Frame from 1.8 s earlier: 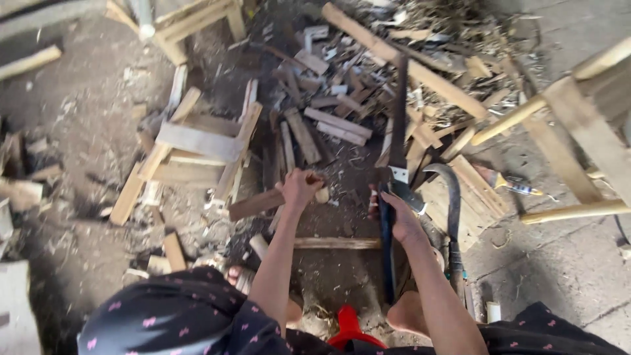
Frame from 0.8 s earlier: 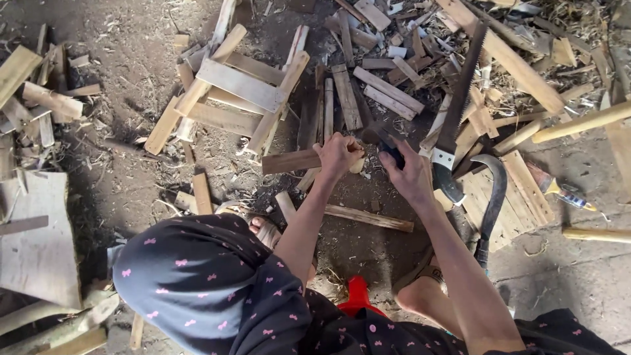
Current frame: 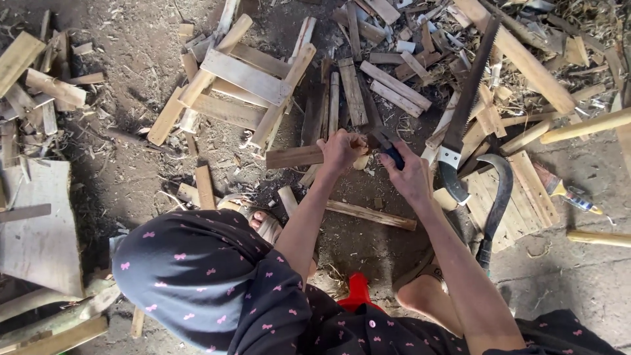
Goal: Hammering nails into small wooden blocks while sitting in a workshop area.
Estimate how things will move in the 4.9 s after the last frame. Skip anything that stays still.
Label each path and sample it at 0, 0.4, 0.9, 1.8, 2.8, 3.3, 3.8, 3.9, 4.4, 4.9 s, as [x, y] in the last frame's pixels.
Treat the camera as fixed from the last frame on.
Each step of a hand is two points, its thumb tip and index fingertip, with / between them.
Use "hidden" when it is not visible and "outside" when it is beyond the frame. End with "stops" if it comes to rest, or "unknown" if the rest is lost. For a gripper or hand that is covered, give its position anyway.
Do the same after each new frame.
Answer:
dark-handled hammer: [388, 150] [394, 145] [398, 146] [382, 154] [402, 148] [413, 150] [382, 171] [382, 167] [384, 171] [403, 171]
left hand: [361, 145]/[362, 145] [362, 147]/[362, 146] [362, 146]/[364, 146] [354, 140]/[357, 143] [354, 142]/[350, 148] [353, 141]/[345, 154] stops
right hand: [379, 154]/[386, 148] [383, 150]/[388, 139] [389, 148]/[392, 153] [380, 152]/[380, 154] [388, 155]/[387, 155] [409, 149]/[404, 148] [381, 175]/[384, 160] [380, 171]/[384, 157] [383, 177]/[384, 162] [394, 173]/[390, 189]

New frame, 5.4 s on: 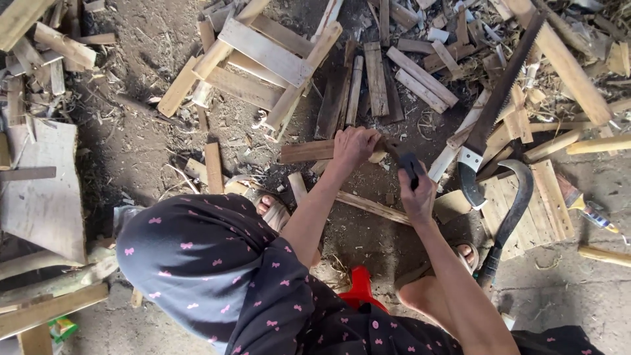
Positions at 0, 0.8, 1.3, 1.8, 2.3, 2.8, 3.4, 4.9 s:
dark-handled hammer: [407, 166] [420, 150] [406, 157] [410, 156] [409, 155] [425, 154] [452, 235] [472, 243]
flat brown wooden slat: [329, 149] [328, 148] [330, 150] [332, 150] [331, 149] [330, 144] [333, 150] [390, 163]
short pale round wooden peg: [378, 156] [377, 156] [379, 160] [380, 161] [379, 159] [378, 155] [398, 157] [536, 185]
left hand: [376, 132]/[371, 143] [376, 136]/[369, 144] [376, 137]/[371, 148] [376, 140]/[372, 145] [376, 137]/[370, 143] [376, 134]/[369, 145] [365, 121]/[371, 132] [459, 221]/[436, 204]
right hand: [401, 167]/[403, 172] [412, 155]/[419, 146] [401, 155]/[405, 144] [407, 154]/[408, 155] [405, 156]/[410, 161] [420, 159]/[415, 164] [415, 200]/[425, 191] [461, 203]/[477, 197]

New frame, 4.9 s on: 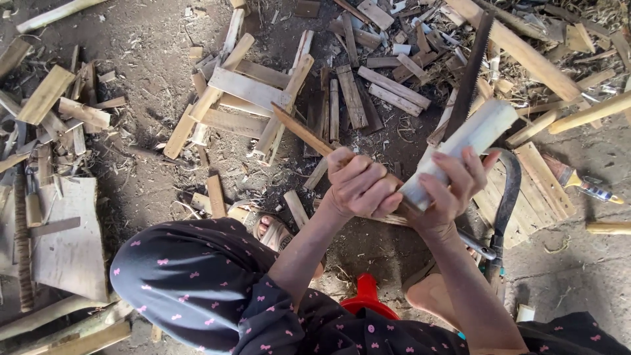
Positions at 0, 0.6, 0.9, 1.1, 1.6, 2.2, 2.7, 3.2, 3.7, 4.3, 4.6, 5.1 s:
flat brown wooden slat: [335, 156] [347, 156] [342, 161] [338, 160] [341, 153] [360, 142] [350, 160] [352, 172] [352, 168] [360, 164] stops
short pale round wooden peg: [458, 153] [385, 177] [377, 180] [372, 179] [374, 182] [375, 186] hidden hidden hidden hidden hidden hidden
short pale wooden block: [297, 209] [297, 209] [297, 209] [297, 209] [297, 209] [297, 209] [295, 192] [305, 196] [305, 191] [305, 184] [305, 185] [308, 187]
left hand: [398, 194]/[385, 186] [298, 135]/[287, 137] [301, 150]/[293, 144] [298, 143]/[300, 143] [304, 123]/[333, 124] [268, 182]/[268, 189] [315, 176]/[297, 164] [326, 185]/[316, 172] [320, 178]/[315, 164] [311, 170]/[305, 169] [311, 169]/[308, 168] [311, 174]/[315, 172]
right hand: [400, 180]/[417, 174] [380, 166]/[389, 150] [378, 169]/[387, 149] [361, 179]/[372, 146] [364, 187]/[373, 175] [368, 175]/[386, 157] [380, 182]/[376, 154] [392, 175]/[375, 152] [394, 171]/[376, 148] [392, 159]/[390, 124] [411, 148]/[411, 148] [392, 175]/[407, 144]

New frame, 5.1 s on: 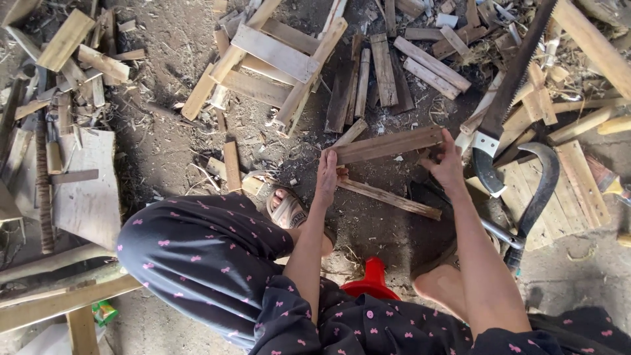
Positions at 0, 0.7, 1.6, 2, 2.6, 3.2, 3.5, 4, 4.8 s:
flat brown wooden slat: [385, 145] [381, 145] [384, 149] [386, 150] [383, 150] [355, 135] [361, 141] [359, 147] [360, 147]
left hand: [333, 152]/[337, 150] [327, 150]/[331, 145] [325, 147]/[334, 145] [330, 145]/[333, 142] [325, 144]/[320, 134] [392, 150]/[396, 124] [397, 145]/[399, 137] [390, 148]/[393, 136] [390, 148]/[394, 137]
right hand: [420, 161]/[442, 130] [413, 149]/[422, 143] [414, 156]/[426, 160] [415, 154]/[426, 152] [416, 153]/[423, 146] [400, 157]/[414, 143] [411, 156]/[426, 150] [410, 168]/[424, 160] [408, 165]/[421, 158]

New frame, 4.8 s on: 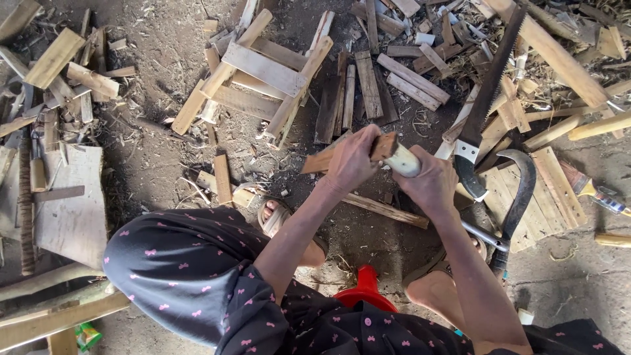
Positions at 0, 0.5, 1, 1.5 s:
flat brown wooden slat: [347, 155] [359, 161] [352, 159] [376, 150]
short pale round wooden peg: [404, 161] [426, 162] [412, 170] [430, 172]
left hand: [375, 155]/[379, 144] [396, 144]/[394, 152] [395, 142]/[387, 153] [365, 125]/[358, 131]
right hand: [393, 170]/[405, 164] [399, 157]/[413, 157] [384, 181]/[396, 144] [425, 138]/[417, 138]

